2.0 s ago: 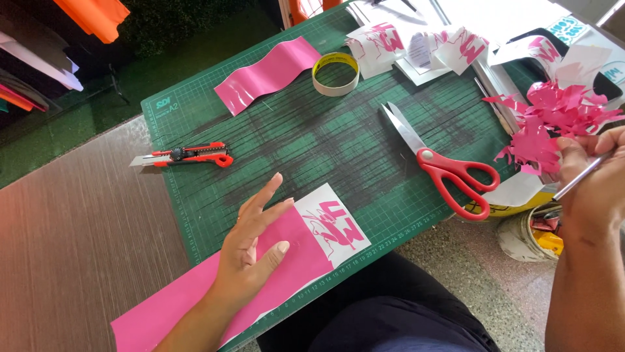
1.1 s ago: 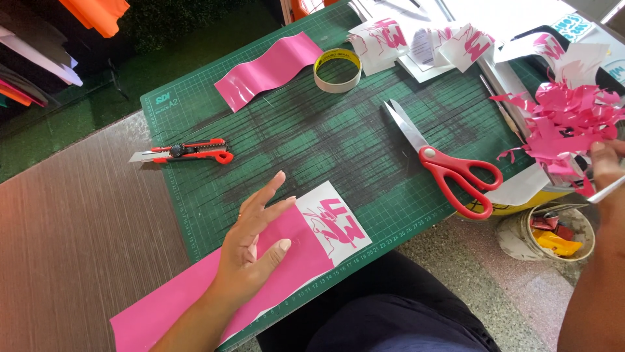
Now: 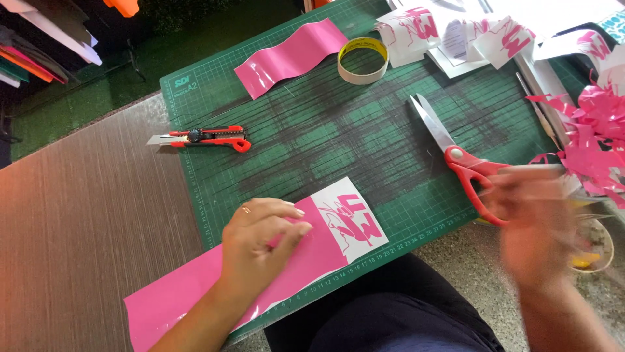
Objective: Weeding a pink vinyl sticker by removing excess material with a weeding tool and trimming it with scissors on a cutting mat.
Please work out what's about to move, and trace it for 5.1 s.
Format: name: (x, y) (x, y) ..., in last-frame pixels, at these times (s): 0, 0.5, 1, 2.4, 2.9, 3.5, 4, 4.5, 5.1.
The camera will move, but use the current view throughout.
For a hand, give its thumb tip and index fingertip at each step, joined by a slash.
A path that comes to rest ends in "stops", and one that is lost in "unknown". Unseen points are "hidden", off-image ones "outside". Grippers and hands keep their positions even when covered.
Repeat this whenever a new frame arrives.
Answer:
pink vinyl sticker sheet with 43 design: (258, 266) (256, 260) (257, 261) (258, 262) (259, 262) (259, 263) (265, 256) stops
metal weeding hook tool: (532, 168) (429, 232) (430, 241) (430, 246) (434, 241) (447, 241) outside outside outside
left hand: (306, 224)/(305, 233) (338, 256)/(335, 229) (344, 254)/(349, 215) (353, 259)/(351, 220) (353, 260)/(351, 219) (353, 260)/(352, 218) (345, 260)/(349, 222) stops
right hand: (514, 198)/(498, 190) (375, 216)/(384, 218) (391, 226)/(404, 234) (387, 231)/(409, 241) (389, 228)/(413, 235) (404, 228)/(427, 235) outside (605, 162)/outside outside

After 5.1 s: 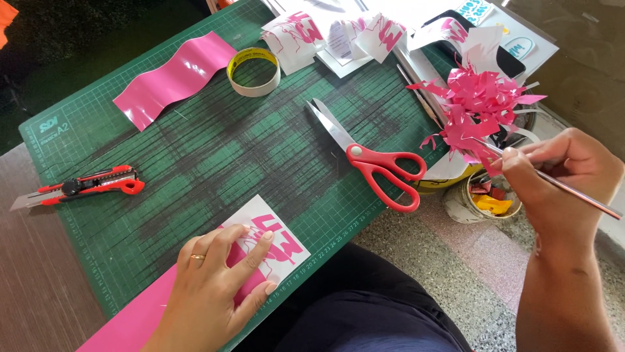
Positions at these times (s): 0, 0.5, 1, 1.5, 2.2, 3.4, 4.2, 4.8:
pink vinyl sticker sheet with 43 design: (181, 305) (170, 314) (170, 307) (170, 304) (170, 305) (169, 305) stops
metal weeding hook tool: (545, 177) (428, 254) (331, 246) (327, 251) (315, 263) (321, 252) (332, 244) (331, 243)
left hand: (272, 283)/(268, 239) (272, 281)/(262, 249) (268, 276)/(257, 256) (266, 277)/(258, 255) (267, 278)/(248, 243) (268, 279)/(245, 237) (265, 275)/(258, 249) (260, 273)/(261, 254)
right hand: (506, 150)/(530, 169) (393, 235)/(393, 228) (287, 235)/(287, 237) (284, 239)/(303, 242) (279, 249)/(295, 255) (286, 246)/(296, 248) (292, 242)/(306, 242) (291, 243)/(306, 243)

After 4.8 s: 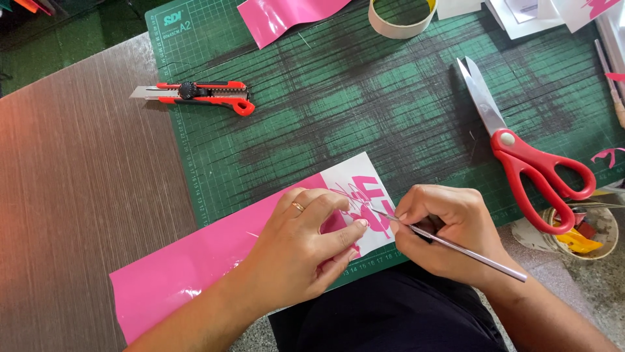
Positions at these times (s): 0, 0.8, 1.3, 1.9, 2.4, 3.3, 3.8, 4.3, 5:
metal weeding hook tool: (445, 243) (444, 240) (453, 242) (444, 237) (453, 236) (453, 242) (450, 240) (453, 243) (477, 236)
left hand: (356, 246)/(362, 228) (356, 251)/(374, 248) (353, 246)/(379, 247) (354, 248)/(379, 248) (354, 247)/(377, 251) (354, 249)/(376, 253) (353, 248)/(377, 254) (353, 248)/(374, 255) (354, 252)/(377, 262)
right hand: (393, 225)/(414, 232) (402, 227)/(410, 233) (394, 228)/(409, 235) (398, 226)/(403, 232) (399, 223)/(415, 227) (397, 227)/(413, 235) (394, 227)/(410, 234) (396, 230)/(414, 237) (405, 227)/(434, 229)

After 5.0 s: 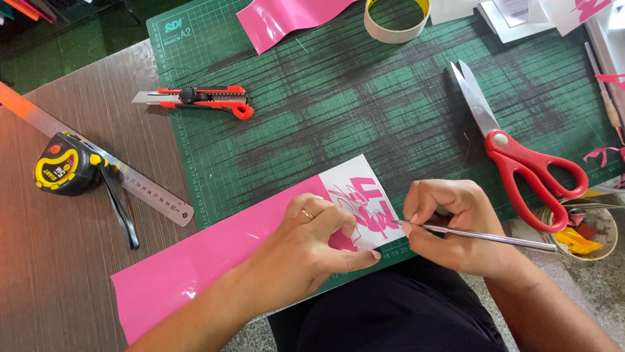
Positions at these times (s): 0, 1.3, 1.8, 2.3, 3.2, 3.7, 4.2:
pink vinyl sticker sheet with 43 design: (258, 245) (257, 252) (257, 254) (256, 256) (258, 269) (262, 256) (257, 252)
metal weeding hook tool: (473, 234) (423, 266) (429, 280) (456, 308) outside hidden hidden
left hand: (352, 251)/(375, 261) (352, 249)/(373, 231) (350, 250)/(370, 223) (348, 252)/(372, 232) (356, 256)/(354, 206) (360, 263)/(334, 210) (357, 263)/(337, 227)
right hand: (402, 226)/(430, 228) (382, 240)/(410, 255) (388, 249)/(420, 275) (411, 276)/(448, 306) outside unknown

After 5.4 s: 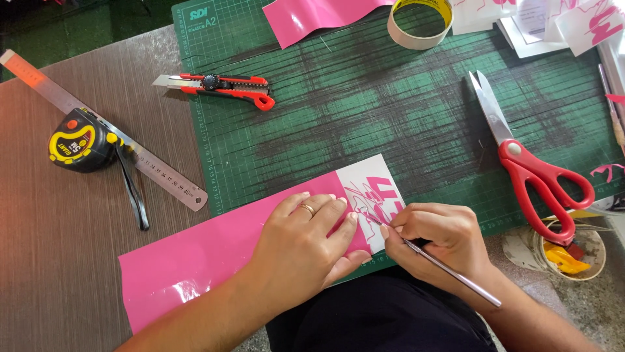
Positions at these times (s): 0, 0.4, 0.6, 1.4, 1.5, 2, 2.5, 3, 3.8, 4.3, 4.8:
metal weeding hook tool: (433, 259) (433, 259) (432, 260) (450, 274) (444, 272) (427, 283) (442, 281) (488, 288) hidden hidden hidden
left hand: (367, 255)/(350, 219) (368, 254)/(350, 220) (369, 256)/(350, 220) (368, 255)/(357, 219) (368, 256)/(357, 220) (367, 255)/(357, 219) (369, 255)/(357, 219) (370, 257)/(358, 209) (370, 254)/(351, 186) (374, 258)/(340, 173) (373, 257)/(342, 174)
right hand: (381, 228)/(411, 245) (382, 228)/(409, 244) (382, 229)/(411, 244) (391, 231)/(425, 249) (391, 230)/(422, 248) (383, 241)/(421, 258) (391, 238)/(423, 259) (415, 247)/(454, 262) unknown

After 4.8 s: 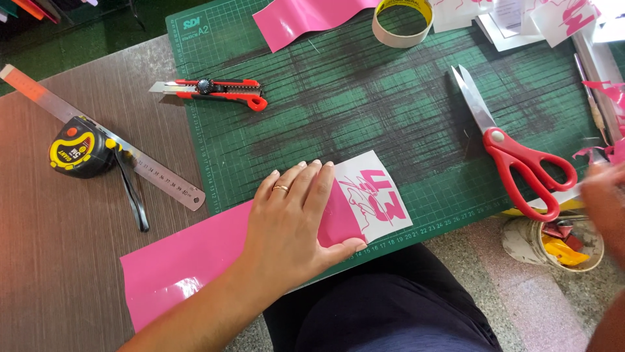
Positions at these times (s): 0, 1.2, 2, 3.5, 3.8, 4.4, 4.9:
pink vinyl sticker sheet with 43 design: (267, 235) (275, 239) (262, 239) (267, 252) stops
red-handled scissors: (506, 145) (510, 148) (520, 305) (413, 276) stops
left hand: (362, 245)/(328, 166) (349, 231)/(329, 172) (336, 277)/(323, 219) (349, 253)/(329, 218) stops
right hand: (582, 209)/(585, 187) (532, 175)/(513, 139) outside/(513, 328) (419, 306)/(395, 280) stops

